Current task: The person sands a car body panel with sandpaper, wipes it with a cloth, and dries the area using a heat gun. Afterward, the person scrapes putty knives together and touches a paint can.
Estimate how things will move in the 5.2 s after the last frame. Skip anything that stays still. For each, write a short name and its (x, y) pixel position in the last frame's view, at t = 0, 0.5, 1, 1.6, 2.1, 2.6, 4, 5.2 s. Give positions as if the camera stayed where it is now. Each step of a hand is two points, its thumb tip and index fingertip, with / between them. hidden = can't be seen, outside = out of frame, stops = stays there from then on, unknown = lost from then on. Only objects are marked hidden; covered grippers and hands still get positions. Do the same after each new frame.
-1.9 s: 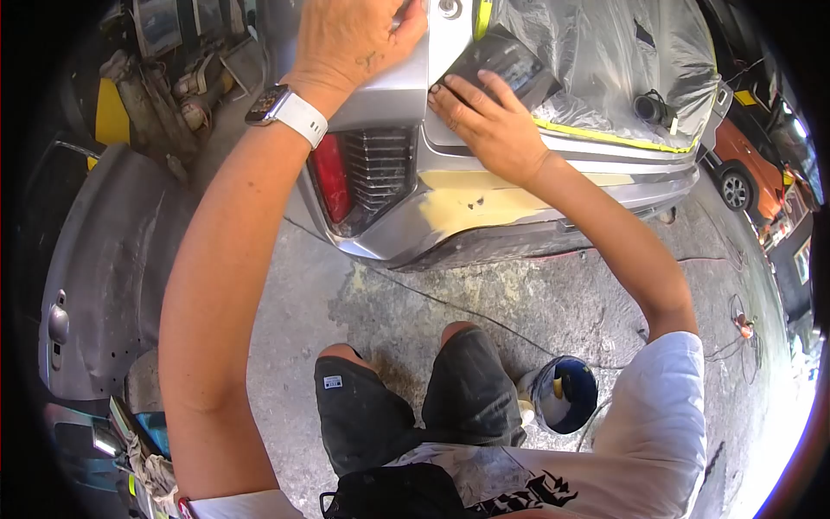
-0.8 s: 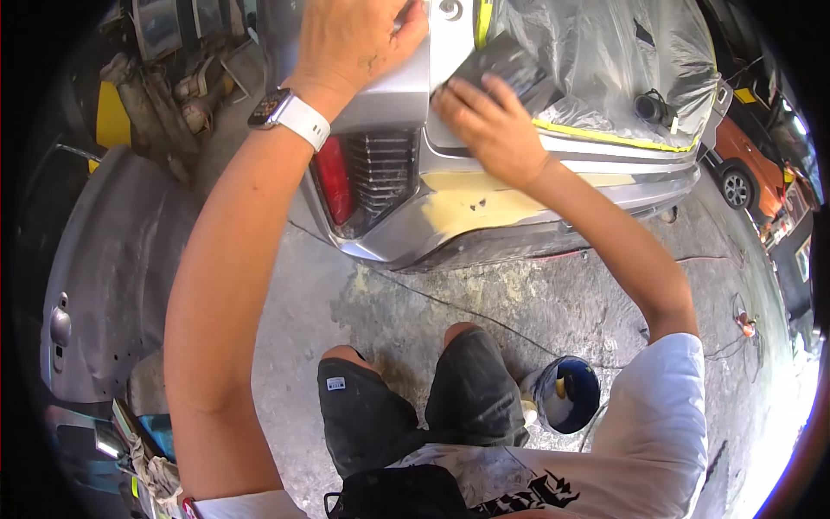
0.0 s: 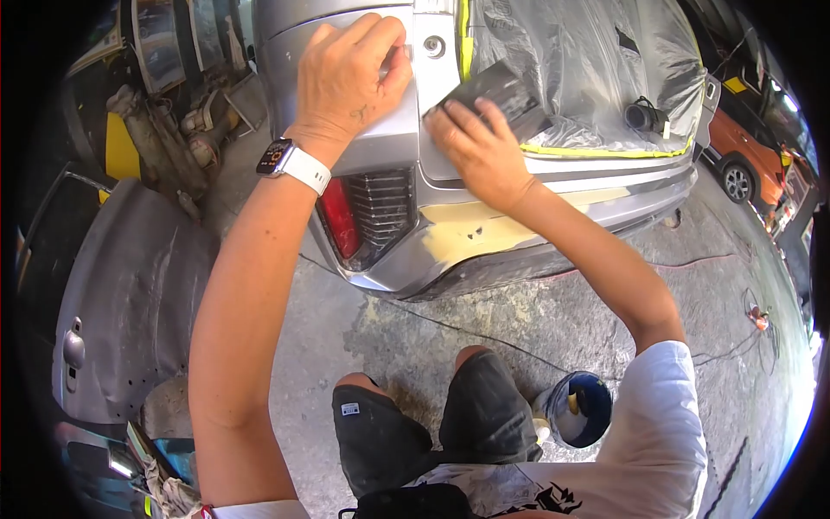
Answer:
dark sandpaper sheet: (490, 104) (497, 98) (502, 102) (491, 113) (489, 116) (499, 100) (488, 42) (494, 38)
right hand: (456, 150)/(428, 123) (455, 156)/(440, 128) (461, 155)/(443, 130) (452, 165)/(434, 141) (451, 166)/(425, 140) (456, 146)/(439, 117) (440, 65)/(428, 33) (440, 56)/(431, 20)

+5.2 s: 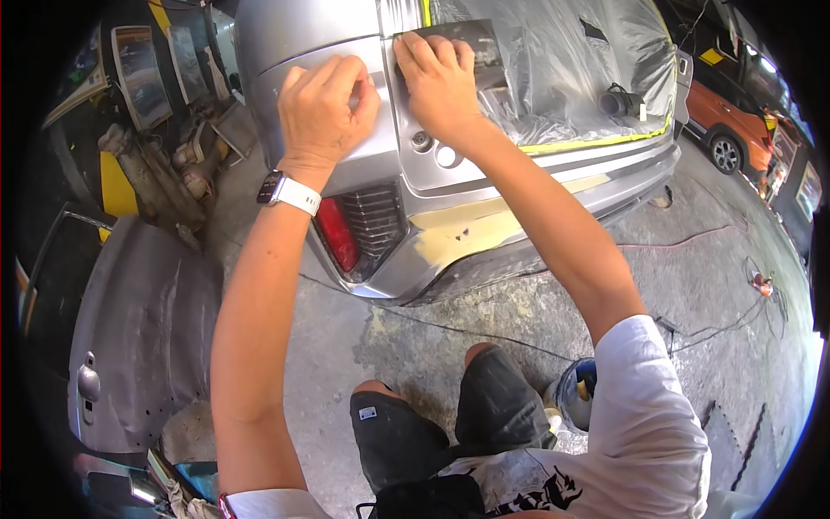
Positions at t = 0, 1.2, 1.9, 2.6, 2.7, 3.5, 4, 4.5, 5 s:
dark sandpaper sheet: (456, 52) (449, 50) (459, 67) (468, 58) (468, 68) (457, 63) (503, 131) (466, 84) (461, 96)
right hand: (410, 75)/(398, 44) (403, 78)/(390, 43) (418, 84)/(409, 52) (423, 75)/(413, 38) (427, 94)/(415, 49) (409, 81)/(400, 45) (488, 142)/(468, 99) (431, 112)/(418, 74) (429, 127)/(417, 88)

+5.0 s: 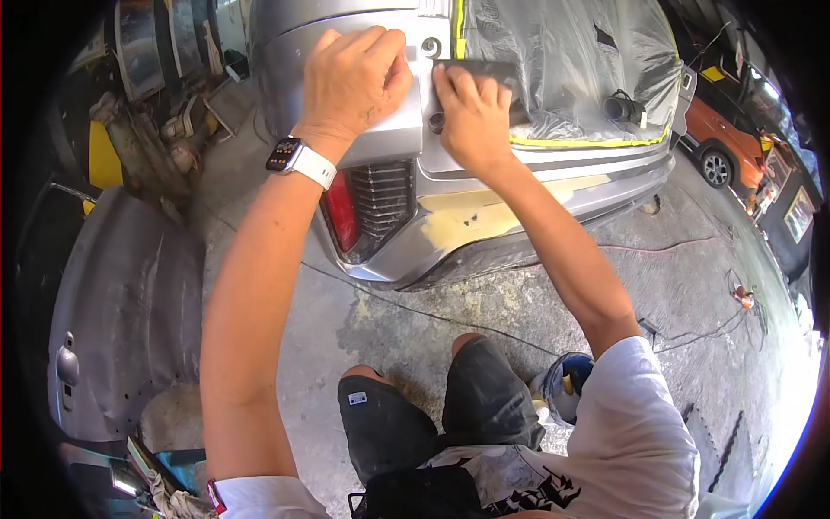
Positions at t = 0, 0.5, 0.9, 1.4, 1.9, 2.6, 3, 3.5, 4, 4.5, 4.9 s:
right hand: (448, 110)/(442, 69) (436, 111)/(425, 71) (438, 106)/(426, 68) (445, 112)/(436, 71) (448, 102)/(443, 62) (439, 117)/(432, 80) (446, 110)/(445, 74) (442, 103)/(445, 63) (450, 93)/(448, 54) (444, 112)/(441, 68) (436, 102)/(427, 63)

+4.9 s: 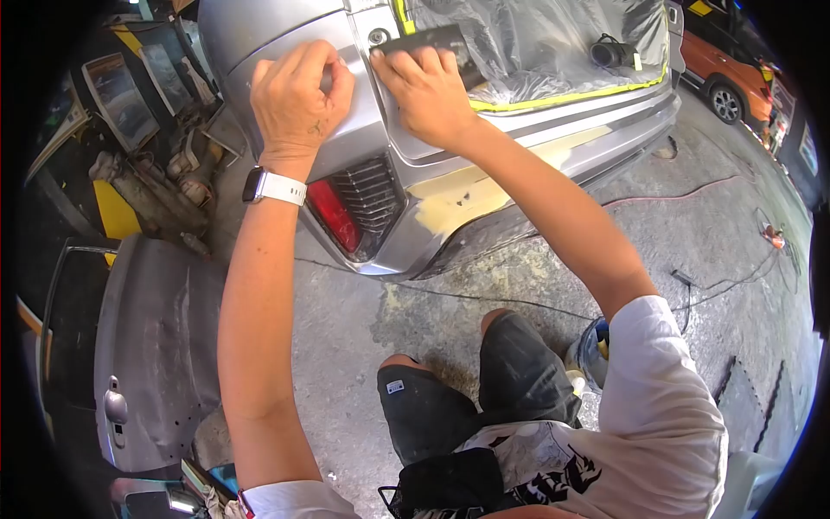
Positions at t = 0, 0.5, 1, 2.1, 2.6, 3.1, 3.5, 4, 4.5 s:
dark sandpaper sheet: (428, 54) (438, 67) (496, 86) (661, 321) hidden hidden hidden hidden hidden
beige cloth rag: (220, 505) (220, 505) (220, 505) (220, 505) (220, 505) (228, 514) (172, 497) (454, 234) (512, 144)
left hand: (336, 61)/(332, 67) (336, 63)/(333, 66) (336, 62)/(332, 67) (323, 63)/(314, 65) (307, 109)/(299, 121) outside (159, 500)/(155, 497) (335, 178)/(319, 144) (341, 59)/(319, 43)
right hand: (398, 91)/(376, 56) (411, 99)/(385, 62) (470, 107)/(444, 70) (664, 339)/(667, 314) (621, 351)/(636, 321) (624, 324)/(625, 300) (498, 280)/(492, 224) (442, 186)/(470, 103) (411, 70)/(399, 42)

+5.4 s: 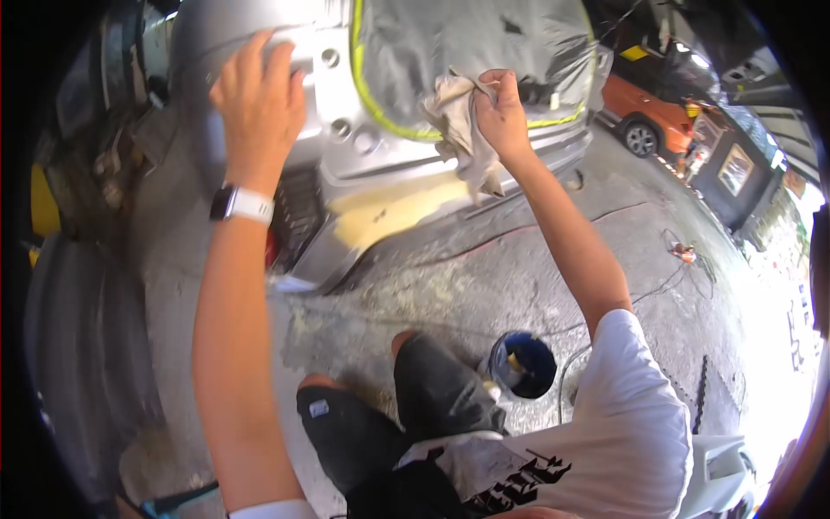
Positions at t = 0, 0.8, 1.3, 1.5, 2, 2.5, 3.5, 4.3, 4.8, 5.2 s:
beige cloth rag: (460, 127) (493, 96) stops
blue and white bucket: (520, 366) (520, 366) (520, 366) (520, 366) (520, 366) (515, 366) (558, 349) stops
left hand: (295, 73)/(293, 42) (328, 121)/(324, 103) (329, 115)/(333, 91) (322, 112)/(327, 89) (373, 141)/(360, 117) (444, 402)/(448, 384) (448, 413)/(444, 396) (443, 414)/(441, 394) (307, 511)/(310, 491) (301, 485)/(285, 479)
right hand: (474, 93)/(475, 77) (529, 369)/(533, 362) (542, 397)/(550, 386) (554, 387)/(560, 375) (572, 353)/(580, 341) (531, 343)/(535, 341) (592, 324)/(597, 318) (575, 307)/(578, 301) (569, 298)/(574, 287) (622, 380)/(623, 362)

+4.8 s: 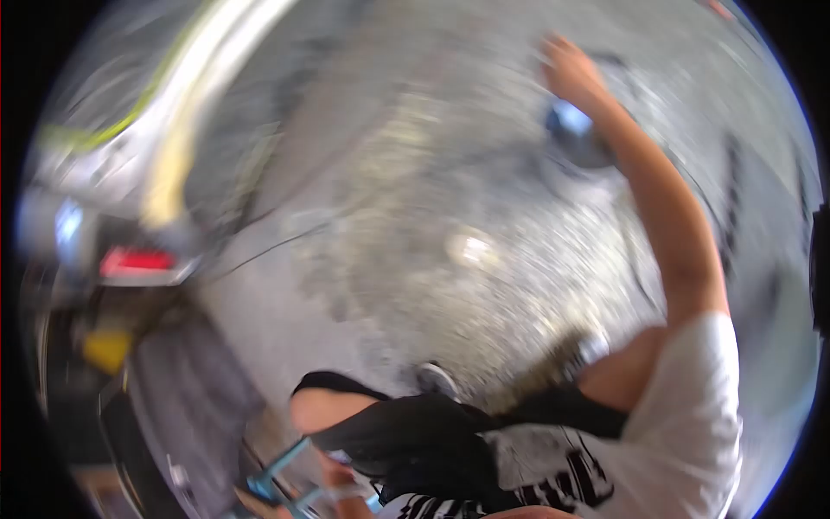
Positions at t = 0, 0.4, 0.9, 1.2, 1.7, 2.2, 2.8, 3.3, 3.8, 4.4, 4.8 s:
blue and white bucket: (581, 134) (581, 134) (581, 134) (581, 134) (584, 138) (458, 151) (291, 329) (292, 376) (274, 391) (214, 440) (214, 440)
grey and yellow heat gun: (591, 213) (591, 213) (672, 194) (670, 206) (654, 241) (654, 254) (664, 214) (133, 278) hidden (210, 82) (193, 96)
left hand: (312, 448)/(315, 426) (310, 421)/(306, 418) (298, 294)/(288, 266) (573, 163)/(533, 160) (562, 151)/(563, 149) (413, 159)/(419, 155) (270, 354)/(272, 354) (279, 409)/(280, 412) (156, 280)/(121, 213) (113, 205)/(140, 157) (124, 216)/(127, 180)
right hand: (542, 62)/(540, 43) (702, 176)/(693, 145) (655, 234)/(665, 218) (655, 235)/(664, 229) (653, 274)/(660, 269) (663, 278)/(664, 277) (668, 241)/(665, 220) (671, 126)/(647, 97) unknown

